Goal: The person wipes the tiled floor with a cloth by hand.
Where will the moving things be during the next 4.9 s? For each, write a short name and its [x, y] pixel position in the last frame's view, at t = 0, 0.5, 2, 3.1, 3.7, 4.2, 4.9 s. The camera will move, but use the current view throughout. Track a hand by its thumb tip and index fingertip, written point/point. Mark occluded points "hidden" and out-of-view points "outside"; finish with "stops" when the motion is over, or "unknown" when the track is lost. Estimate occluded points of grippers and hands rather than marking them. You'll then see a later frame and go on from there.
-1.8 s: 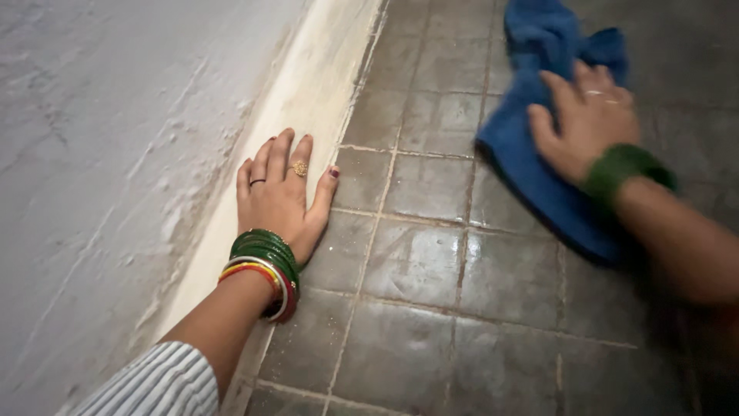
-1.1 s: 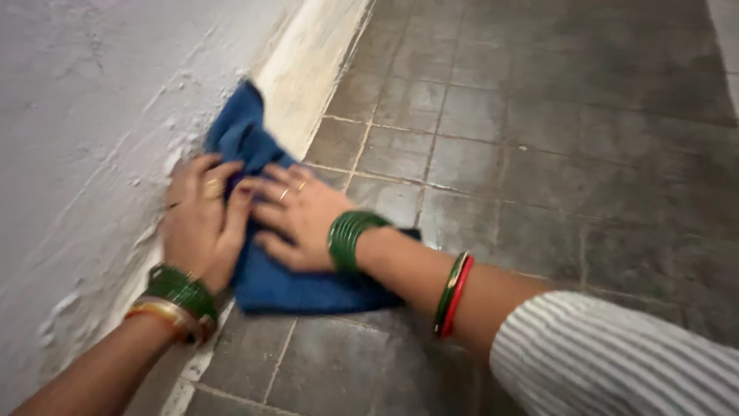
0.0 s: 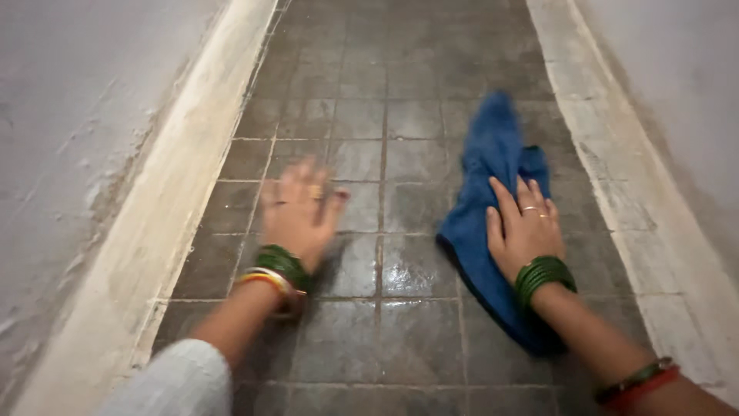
blue cloth: [499, 220] [323, 235] [350, 243] [498, 271] [534, 169] [342, 200] [595, 242]
left hand: [338, 199]/[322, 168] [262, 180]/[235, 152] [355, 207]/[346, 168] [361, 198]/[332, 166] [364, 195]/[332, 164] [345, 193]/[319, 154] [282, 216]/[254, 179]
right hand: [484, 210]/[489, 178] [318, 249]/[307, 213] [356, 245]/[353, 212] [487, 265]/[486, 229] [528, 158]/[528, 136] [340, 218]/[330, 183] [588, 240]/[598, 212]

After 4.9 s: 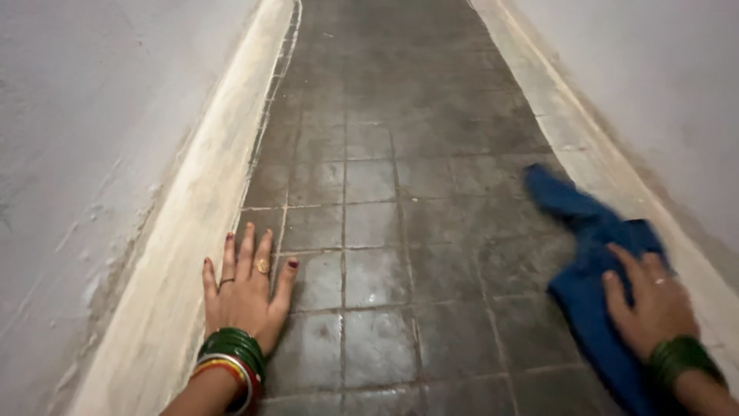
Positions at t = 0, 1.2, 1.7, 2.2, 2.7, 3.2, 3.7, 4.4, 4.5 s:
blue cloth: [606, 277] [595, 231] [400, 336] [428, 205] [646, 241] [621, 361] [381, 303] [389, 189] [345, 211]
left hand: [291, 268]/[260, 232] [296, 263]/[259, 226] [293, 259]/[260, 229] [276, 257]/[252, 228] [276, 256]/[252, 227] [286, 253]/[260, 225] stops
right hand: [599, 275]/[605, 246] [592, 221]/[596, 199] [397, 371]/[395, 327] [430, 194]/[426, 172] [644, 233]/[640, 206] [607, 353]/[613, 317] [381, 301]/[371, 266] [384, 190]/[381, 165] [341, 218]/[335, 189]

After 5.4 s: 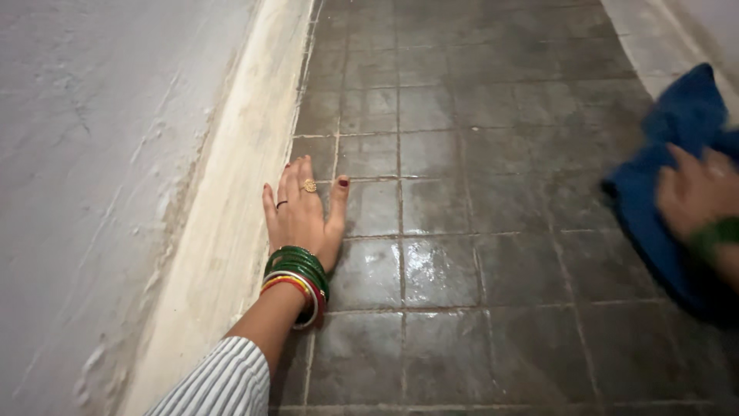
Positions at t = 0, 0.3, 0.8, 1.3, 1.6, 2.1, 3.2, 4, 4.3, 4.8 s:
blue cloth: [676, 185] [447, 146] [504, 223] [653, 324] [384, 277] [545, 126] [403, 224] [289, 294] [375, 336] [710, 282]
left hand: [341, 182]/[302, 157] [344, 188]/[302, 162] [329, 188]/[290, 162] [332, 190]/[295, 163] [321, 190]/[287, 166] [317, 190]/[291, 167] [325, 192]/[297, 173] [242, 203]/[232, 185] [265, 226]/[252, 204] [388, 198]/[358, 167]
right hand: [667, 174]/[679, 152] [441, 141]/[438, 116] [509, 219]/[499, 190] [639, 336]/[649, 296] [385, 307]/[378, 262] [545, 122]/[546, 97] [407, 220]/[398, 190] [281, 319]/[264, 287] [399, 354]/[369, 327] [690, 273]/[699, 237]

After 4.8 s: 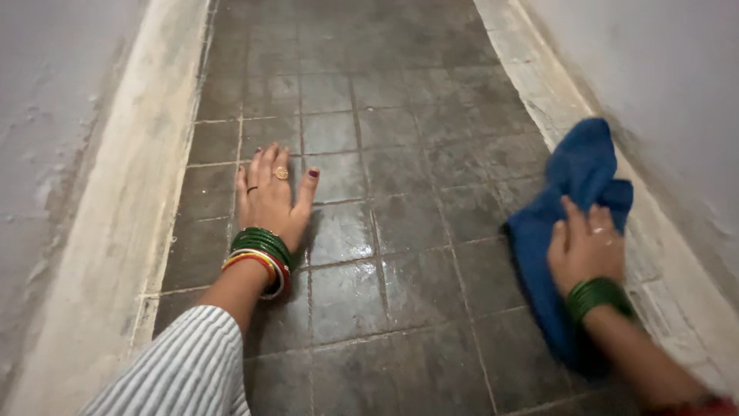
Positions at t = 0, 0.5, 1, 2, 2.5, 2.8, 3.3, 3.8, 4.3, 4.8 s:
blue cloth: [568, 231] [385, 209] [481, 111] [345, 208] [542, 143] [561, 237] [329, 257] [512, 139] [598, 254] [272, 308]
left hand: [314, 175]/[285, 148] [315, 192]/[283, 158] [322, 195]/[285, 157] [313, 189]/[275, 153] [325, 194]/[284, 157] [326, 193]/[285, 157] [297, 190]/[271, 162] [292, 190]/[266, 159] [316, 185]/[290, 163] [187, 196]/[179, 173]
right hand: [556, 225]/[561, 198] [380, 211]/[372, 179] [482, 104]/[480, 81] [345, 208]/[336, 177] [540, 138]/[543, 118] [554, 236]/[558, 209] [327, 265]/[319, 227] [512, 133]/[512, 109] [585, 253]/[591, 226] [273, 330]/[261, 288]

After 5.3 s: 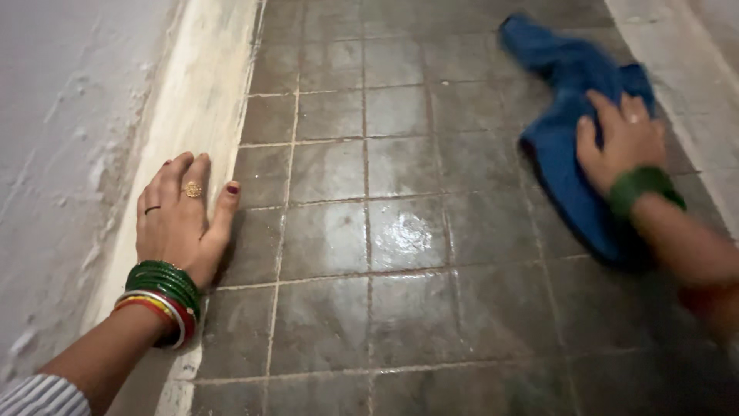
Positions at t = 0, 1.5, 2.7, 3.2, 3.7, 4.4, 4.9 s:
blue cloth: [583, 133] [586, 260] [657, 199] [282, 274] [464, 106] [427, 280] [339, 144]
left hand: [231, 189]/[200, 156] [238, 193]/[183, 156] [223, 199]/[181, 166] [219, 196]/[185, 167] [217, 199]/[189, 171] [214, 196]/[183, 168] [222, 195]/[192, 168]
right hand: [578, 123]/[586, 94] [577, 249]/[585, 213] [648, 190]/[661, 161] [277, 294]/[270, 245] [470, 94]/[471, 67] [416, 298]/[424, 247] [328, 136]/[325, 104]

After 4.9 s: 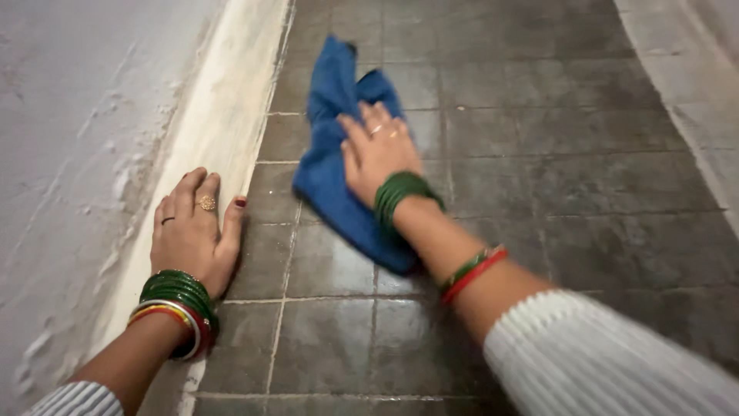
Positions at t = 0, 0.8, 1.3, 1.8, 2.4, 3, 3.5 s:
blue cloth: [352, 156] [415, 318] [625, 296] [356, 217] [715, 220] [427, 266] [604, 153]
left hand: [237, 202]/[210, 175] [228, 199]/[197, 171] [232, 201]/[201, 175] [230, 206]/[204, 182] [227, 221]/[203, 195] [399, 215]/[371, 173] [416, 220]/[375, 169]
right hand: [341, 148]/[339, 117] [451, 355]/[430, 312] [605, 281]/[613, 242] [356, 217]/[343, 185] [707, 207]/[713, 172] [423, 287]/[421, 242] [603, 143]/[600, 112]

